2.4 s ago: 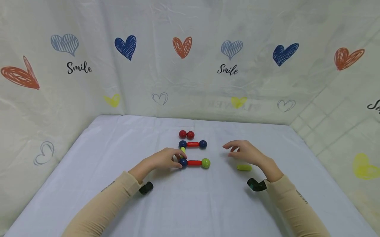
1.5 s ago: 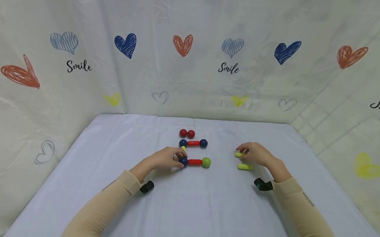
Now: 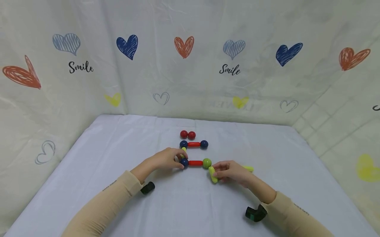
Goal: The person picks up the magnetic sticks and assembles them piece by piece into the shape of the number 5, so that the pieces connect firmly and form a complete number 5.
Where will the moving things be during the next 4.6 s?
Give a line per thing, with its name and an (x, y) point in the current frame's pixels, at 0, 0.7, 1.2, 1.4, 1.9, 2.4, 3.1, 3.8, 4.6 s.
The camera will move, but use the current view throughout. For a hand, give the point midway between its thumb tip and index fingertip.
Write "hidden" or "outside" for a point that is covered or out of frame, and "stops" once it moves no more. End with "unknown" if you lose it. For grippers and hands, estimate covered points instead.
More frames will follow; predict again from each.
left hand: (191, 165) (190, 164) (191, 164) (191, 164) (190, 164) (189, 152) (184, 131) (190, 134) (184, 136)
right hand: (216, 173) (217, 170) (216, 169) (215, 166) (212, 165) stops

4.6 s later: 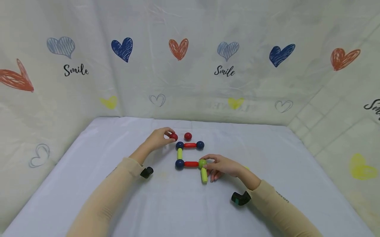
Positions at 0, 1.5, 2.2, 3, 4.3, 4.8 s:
lime green magnetic stick: hidden hidden hidden hidden (240, 169) (233, 163)
red magnetic ball: (173, 137) (194, 190) (201, 188) stops
left hand: (180, 137) (201, 191) (207, 186) (209, 186) (204, 182) (185, 159)
right hand: (207, 165) (206, 165) (206, 165) (206, 165) (245, 171) (238, 166)

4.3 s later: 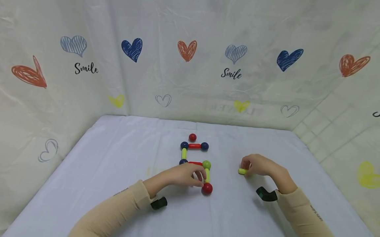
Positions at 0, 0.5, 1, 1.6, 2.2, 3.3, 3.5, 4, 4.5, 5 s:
lime green magnetic stick: (244, 172) (238, 166) (215, 166) (196, 176) (193, 188) (198, 190) stops
left hand: (208, 183) (190, 159) (184, 158) (190, 161) (190, 163) (190, 161) (188, 154) (190, 138) (195, 133) (199, 137)
right hand: (249, 175) (242, 169) (219, 168) (200, 179) (197, 191) (204, 188) (209, 183) (214, 187) stops

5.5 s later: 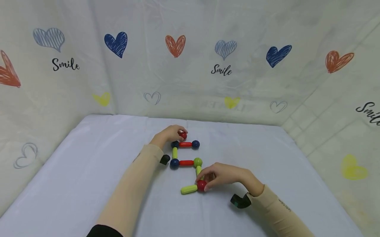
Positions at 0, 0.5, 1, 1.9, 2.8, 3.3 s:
red magnetic ball: (183, 136) (178, 131) (170, 138) (166, 169) (173, 186) (173, 185)
left hand: (190, 137) (185, 133) (177, 140) (173, 170) (180, 187) (180, 188)

